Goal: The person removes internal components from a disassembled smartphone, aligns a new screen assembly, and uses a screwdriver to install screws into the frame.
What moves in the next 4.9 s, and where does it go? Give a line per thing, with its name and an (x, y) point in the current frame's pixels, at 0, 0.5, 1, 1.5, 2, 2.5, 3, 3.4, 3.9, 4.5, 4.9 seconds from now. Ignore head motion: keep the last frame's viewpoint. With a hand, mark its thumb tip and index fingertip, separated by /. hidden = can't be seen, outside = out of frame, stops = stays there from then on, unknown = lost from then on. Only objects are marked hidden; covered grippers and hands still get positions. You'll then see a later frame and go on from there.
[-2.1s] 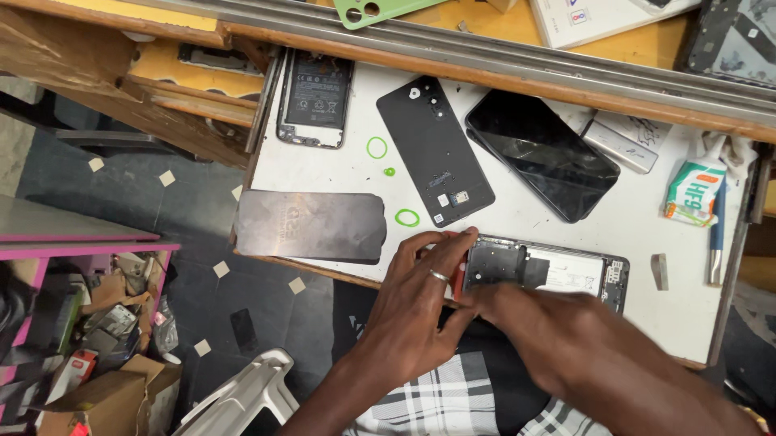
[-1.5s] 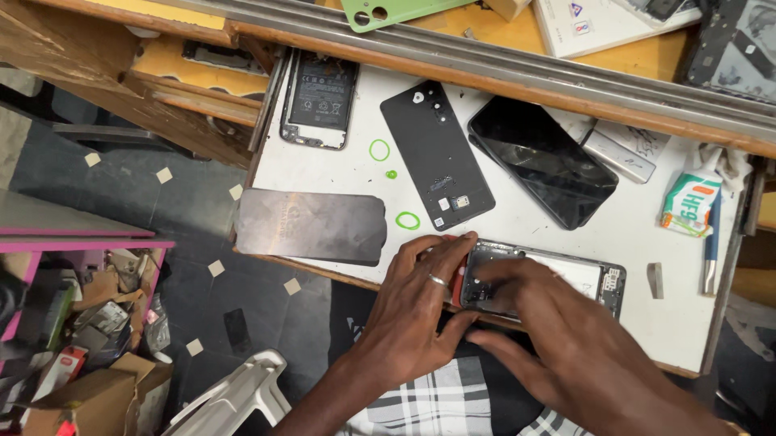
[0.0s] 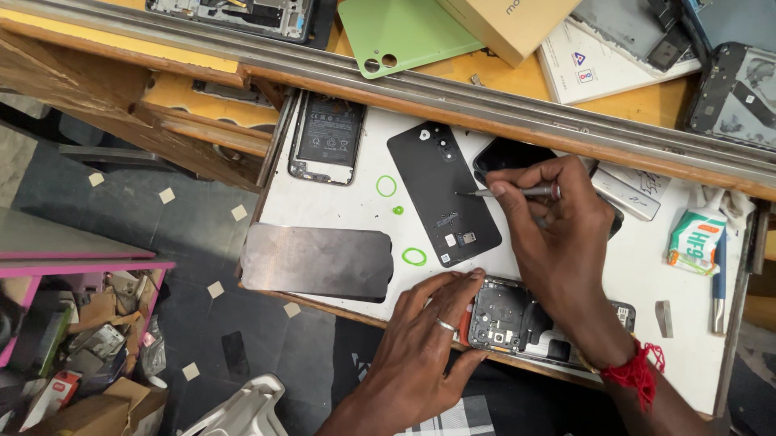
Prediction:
silver precision screwdriver with pink cap: (519, 191) (590, 231) (611, 316) (601, 312) (600, 313) (644, 314) (616, 337) (607, 336) (555, 320) stops
left hand: (480, 359)/(476, 274) (486, 361)/(474, 271) (501, 367)/(483, 284) (506, 368)/(501, 304) (532, 367)/(518, 322) (532, 372)/(522, 323) (529, 378)/(517, 328) (530, 377)/(519, 327) (523, 368)/(501, 289) stops
right hand: (503, 186)/(521, 183) (583, 215)/(599, 215) (613, 301)/(624, 301) (604, 303)/(618, 299) (600, 303)/(618, 299) (642, 304)/(660, 297) (609, 328)/(634, 326) (600, 333)/(620, 329) (559, 370)/(572, 328) (557, 347)/(582, 316) (553, 350)/(577, 314)

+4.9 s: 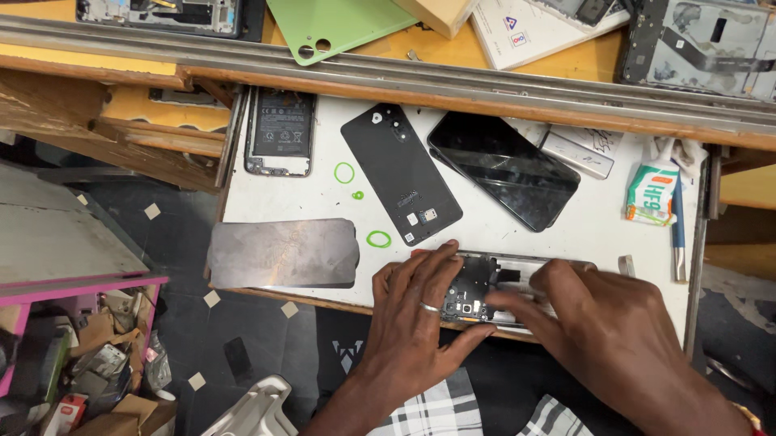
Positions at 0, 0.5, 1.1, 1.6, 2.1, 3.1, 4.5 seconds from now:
silver precision screwdriver with pink cap: (512, 287) (519, 283) (507, 282) (486, 203) (493, 190) (549, 276) (471, 288)
left hand: (486, 337)/(454, 259) (485, 334)/(453, 259) (486, 335)/(454, 259) (488, 335)/(454, 262) (486, 335)/(452, 261) (484, 337)/(441, 258) (482, 335)/(436, 252)
right hand: (512, 315)/(534, 277) (523, 323)/(542, 286) (524, 315)/(534, 294) (471, 207)/(494, 201) (482, 190)/(507, 183) (550, 270)/(567, 265) (497, 318)/(500, 303)

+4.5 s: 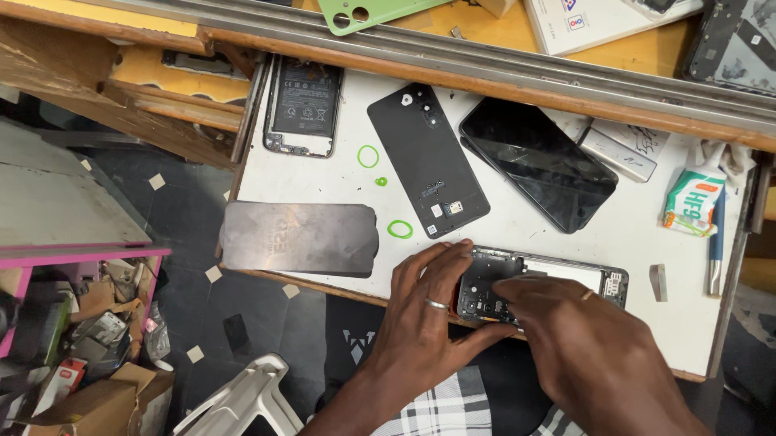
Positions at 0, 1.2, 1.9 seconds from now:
silver precision screwdriver with pink cap: (503, 291) (487, 282) (499, 289)
right hand: (528, 325)/(534, 310) (513, 316)/(505, 284) (515, 327)/(517, 303)

